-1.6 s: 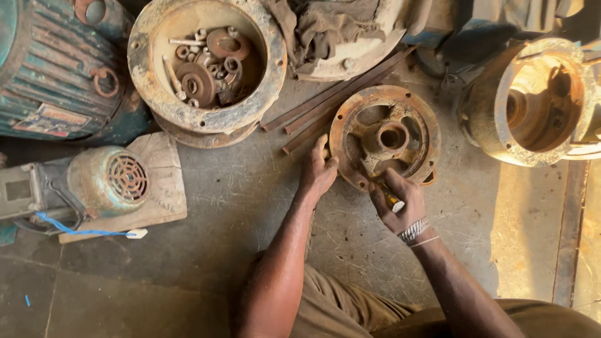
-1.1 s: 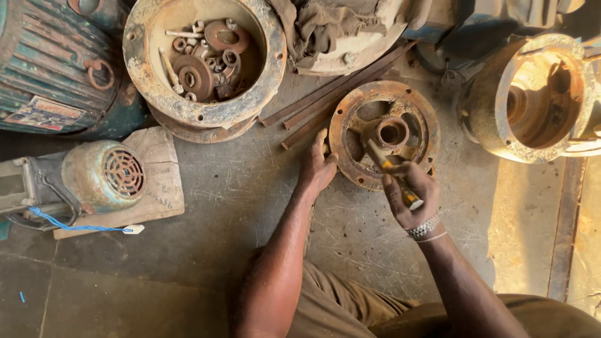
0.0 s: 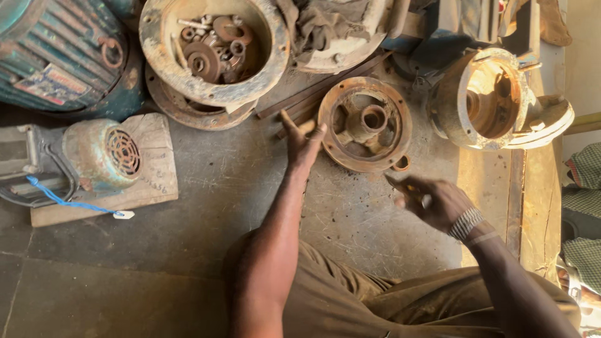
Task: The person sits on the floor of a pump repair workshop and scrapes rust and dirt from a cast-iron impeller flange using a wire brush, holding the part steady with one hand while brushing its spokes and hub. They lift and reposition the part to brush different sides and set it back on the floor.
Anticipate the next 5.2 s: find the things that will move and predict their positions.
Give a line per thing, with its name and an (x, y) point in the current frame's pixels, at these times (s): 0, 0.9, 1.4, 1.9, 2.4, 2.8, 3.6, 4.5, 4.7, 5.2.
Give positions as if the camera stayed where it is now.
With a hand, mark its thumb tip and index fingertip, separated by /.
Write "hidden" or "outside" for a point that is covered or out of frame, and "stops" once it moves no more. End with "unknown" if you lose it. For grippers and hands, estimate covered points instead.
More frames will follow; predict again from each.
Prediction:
yellow-handled metal scraper: (408, 190) (358, 221) (400, 212) stops
small rusty metal sleeve ring: (401, 163) (378, 159) (403, 152) (411, 162) (418, 160) (420, 161) (408, 162) (417, 163) (418, 166) (429, 164)
left hand: (324, 123)/(274, 108) (366, 164)/(365, 162) (374, 165)/(368, 160) (395, 183)/(395, 179) (400, 186)/(396, 177) (412, 186)/(390, 151) (403, 184)/(393, 148) (395, 177)/(401, 163) (390, 176)/(405, 164) (404, 177)/(394, 149)
right hand: (396, 202)/(399, 188) (356, 225)/(356, 210) (385, 172)/(390, 137) (394, 185)/(408, 155) (412, 182)/(411, 150) (421, 177)/(410, 151) (416, 178)/(399, 154) (409, 188)/(405, 155) (410, 186)/(404, 156) (410, 192)/(424, 163)

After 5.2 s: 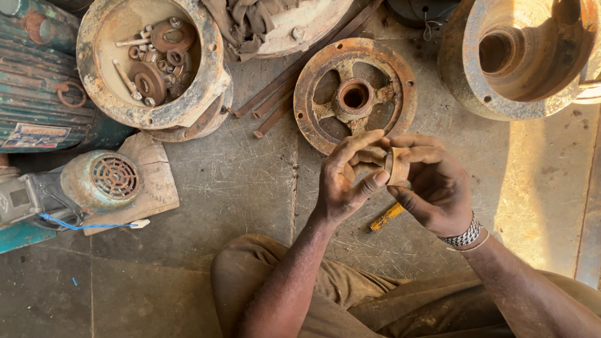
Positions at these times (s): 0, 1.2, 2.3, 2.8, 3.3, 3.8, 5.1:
small rusty metal sleeve ring: (397, 166) (397, 160) (398, 164) (392, 172) (389, 167) (381, 160) (473, 129)
left hand: (383, 174)/(378, 135) (398, 186)/(381, 142) (397, 182)/(388, 150) (386, 175)/(388, 173) (395, 179)/(383, 156) (386, 186)/(369, 141) (382, 208)/(376, 174)
right hand: (392, 193)/(401, 159) (406, 183)/(407, 137) (398, 191)/(407, 153) (395, 199)/(396, 151) (394, 196)/(398, 148) (394, 190)/(397, 145) (385, 209)/(386, 181)

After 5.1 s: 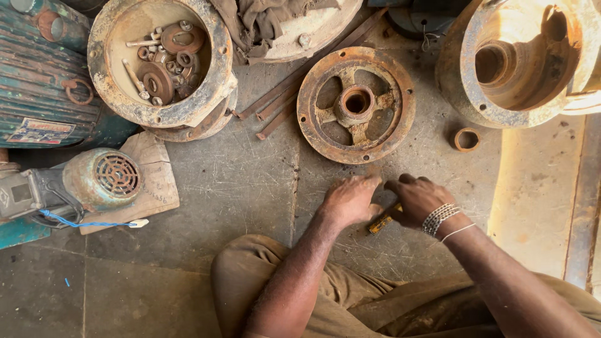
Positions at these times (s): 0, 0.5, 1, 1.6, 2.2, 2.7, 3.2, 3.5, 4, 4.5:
left hand: (381, 212)/(375, 179) (387, 209)/(386, 163) (386, 185)/(382, 145) (381, 163)/(374, 132) (380, 142)/(375, 127) (393, 146)/(391, 140) (385, 155)/(385, 143) (378, 146)/(376, 137) (376, 147)/(374, 140) (387, 197)/(390, 159)
right hand: (384, 213)/(385, 186) (392, 225)/(387, 168) (387, 206)/(380, 153) (371, 209)/(367, 150) (383, 212)/(369, 147) (393, 220)/(381, 158) (386, 209)/(377, 153) (373, 201)/(369, 138) (372, 199)/(361, 138) (398, 198)/(379, 164)

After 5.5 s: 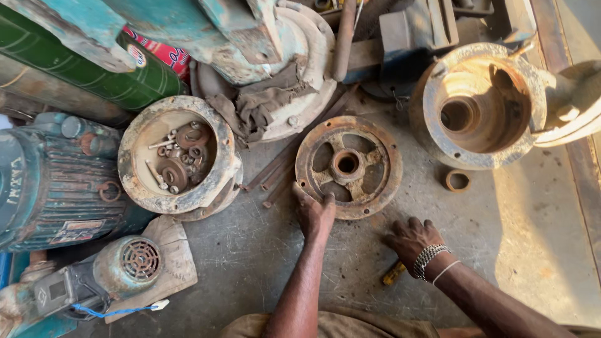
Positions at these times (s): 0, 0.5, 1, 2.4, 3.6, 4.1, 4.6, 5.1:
rusty round spoked flange: (348, 167) (350, 167) (343, 165) (363, 170) (354, 176) stops
yellow-handled metal scraper: (395, 271) (395, 271) (392, 268) (400, 201) (383, 205) (385, 201) stops
left hand: (332, 195)/(295, 183) (325, 186)/(291, 159) (332, 199)/(318, 168) (331, 189)/(307, 155) (336, 199)/(293, 169) stops
right hand: (403, 251)/(385, 238) (405, 249)/(396, 242) (404, 247)/(395, 234) (425, 182)/(426, 184) (380, 205)/(389, 198) (378, 205)/(388, 197) (380, 205)/(393, 198) (382, 202)/(396, 195)

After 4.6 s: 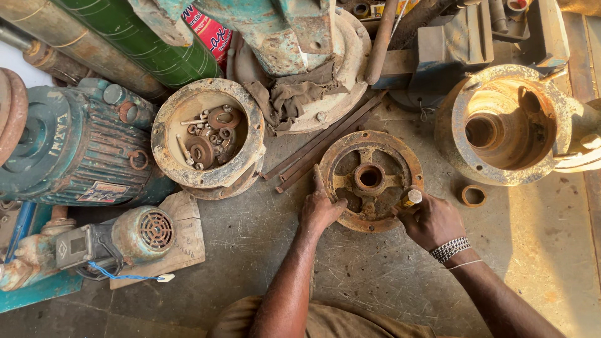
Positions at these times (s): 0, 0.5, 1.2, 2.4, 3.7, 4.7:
yellow-handled metal scraper: (408, 200) (410, 199) (411, 198) (434, 193) (442, 195) (435, 188)
left hand: (344, 202)/(310, 165) (345, 202)/(312, 165) (345, 201)/(313, 165) (346, 200)/(318, 159) (348, 191)/(325, 157) (351, 191)/(326, 156)
right hand: (393, 210)/(407, 206) (396, 208)/(409, 204) (397, 206)/(410, 205) (422, 198)/(427, 191) (427, 196)/(434, 189) (427, 193)/(433, 183)

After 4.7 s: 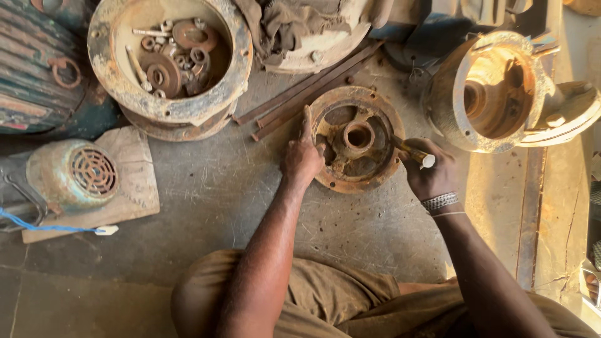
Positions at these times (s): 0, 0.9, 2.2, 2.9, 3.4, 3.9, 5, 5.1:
yellow-handled metal scraper: (410, 150) (426, 151) (423, 153) (428, 151) (423, 154) (431, 153) (408, 166) (421, 163)
left hand: (323, 147)/(302, 105) (325, 147)/(303, 104) (327, 160)/(298, 121) (332, 165)/(300, 114) (334, 166)/(299, 111) (336, 167)/(303, 121) (340, 166)/(298, 113) (341, 167)/(297, 113)
right hand: (402, 154)/(409, 145) (410, 151)/(416, 140) (406, 152)/(412, 142) (410, 154)/(417, 144) (405, 156)/(412, 146) (410, 155)/(415, 147) (407, 168)/(408, 155) (402, 164)/(408, 156)

